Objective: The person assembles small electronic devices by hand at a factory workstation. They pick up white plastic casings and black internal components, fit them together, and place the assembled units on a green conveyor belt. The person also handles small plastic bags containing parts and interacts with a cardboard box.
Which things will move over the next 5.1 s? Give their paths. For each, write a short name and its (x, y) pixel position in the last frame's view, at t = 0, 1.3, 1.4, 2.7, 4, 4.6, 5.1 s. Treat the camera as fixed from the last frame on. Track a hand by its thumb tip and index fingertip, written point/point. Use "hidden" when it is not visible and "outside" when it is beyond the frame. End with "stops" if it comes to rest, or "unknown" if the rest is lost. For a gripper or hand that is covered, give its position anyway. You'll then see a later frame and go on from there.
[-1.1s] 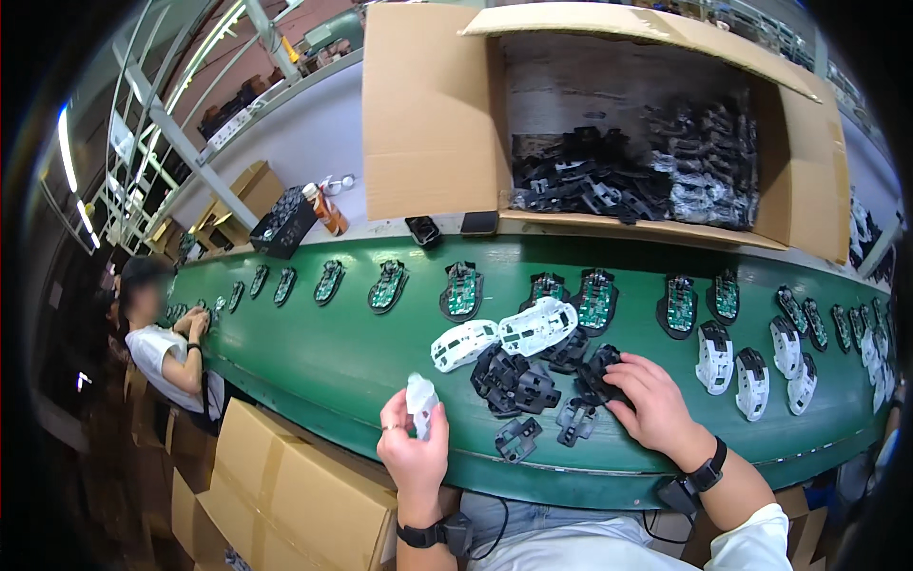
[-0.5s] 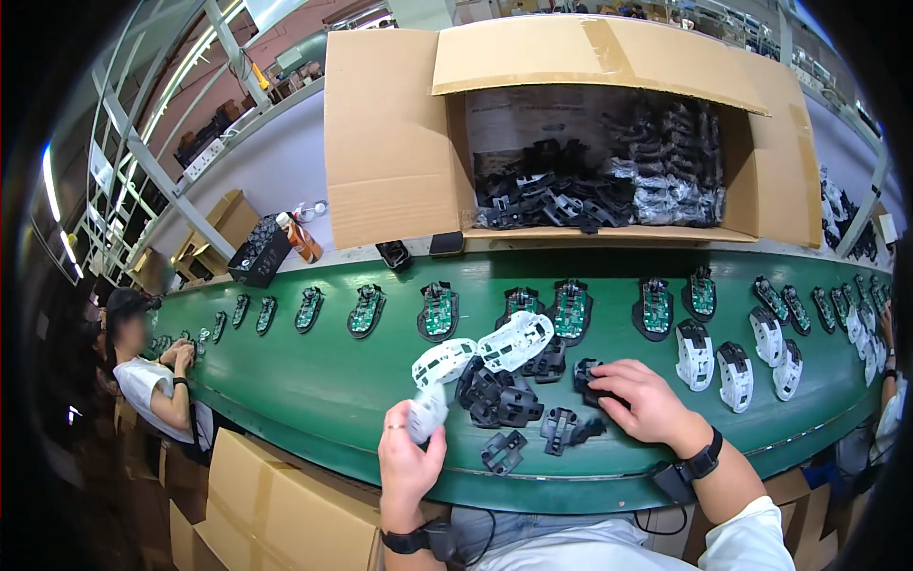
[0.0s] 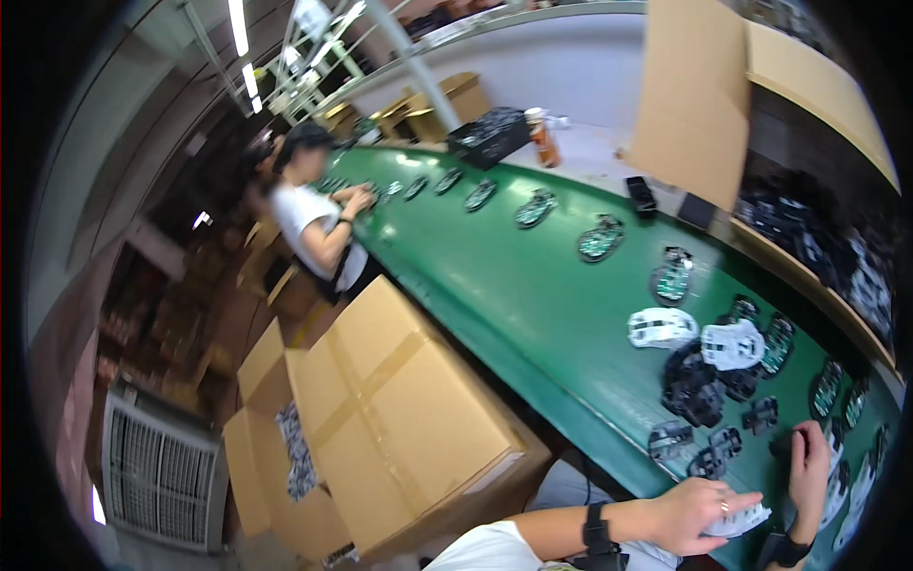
white mouse casing: (736, 521) (698, 467) (699, 468) hidden (794, 438) stops
white mouse casing: (732, 344) (732, 344) (732, 344) (743, 348) (718, 409) (705, 439) (685, 431)
black plastic insert: (786, 445) (721, 473) (724, 473) hidden (810, 420) stops
black plastic insert: (760, 415) (760, 415) (760, 415) (766, 425) (777, 409) (727, 439) (701, 439)
left hand: (714, 530)/(755, 474) (696, 475)/(706, 446) (696, 476)/(703, 451) (745, 373)/(757, 331) (718, 433)/(717, 385) (711, 468)/(713, 410) (692, 425)/(683, 421)
right hand: (801, 438)/(803, 422) (690, 493)/(720, 449) (692, 494)/(722, 446) (780, 437)/(797, 410) (742, 444)/(782, 394) (699, 461)/(727, 407) (697, 456)/(703, 433)

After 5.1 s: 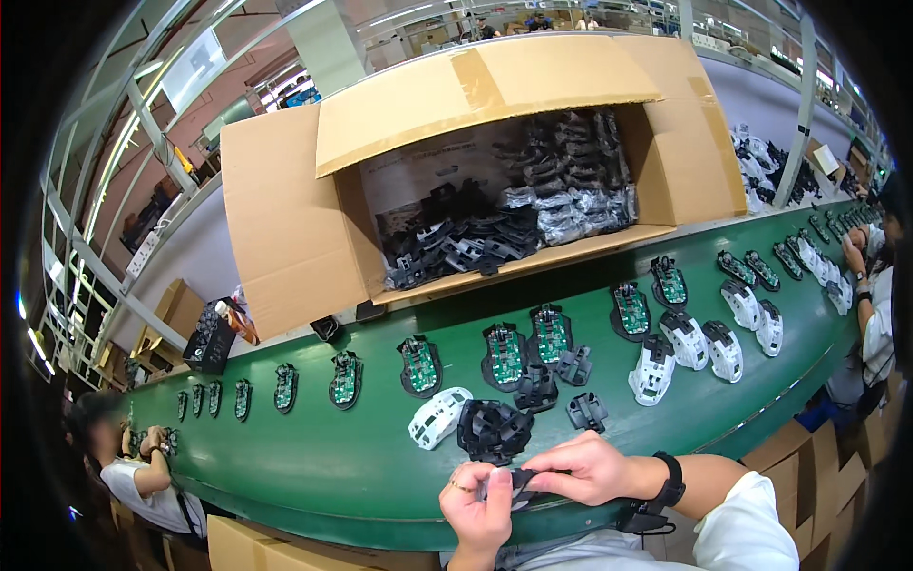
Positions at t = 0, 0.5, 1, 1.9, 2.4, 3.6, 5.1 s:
white mouse casing: (502, 488) (585, 434) (655, 375) stops
white mouse casing: (439, 417) (439, 417) (439, 417) (378, 405) (486, 437) (452, 454) (560, 404)
black plastic insert: (522, 481) (594, 418) (654, 352) stops
black plastic insert: (586, 413) (586, 413) (511, 426) (519, 429) (524, 430) (504, 422) (553, 378)
pile of black plastic inserts: (494, 430) (486, 433) (347, 469) (317, 457) stops
small bunch of black plastic inserts: (536, 388) (536, 388) (484, 462) (414, 464) (414, 464) (414, 464) (399, 470)
left hand: (509, 473)/(501, 476) (556, 482)/(539, 443) (410, 476)/(388, 454) (410, 410)/(371, 385) (497, 451)/(480, 400) (469, 462)/(451, 444) (397, 476)/(354, 446)
right hand: (538, 488)/(524, 470) (619, 353)/(625, 331) (531, 519)/(504, 470) (532, 418)/(522, 405) (521, 456)/(512, 421) (499, 460)/(494, 401) (529, 412)/(527, 374)

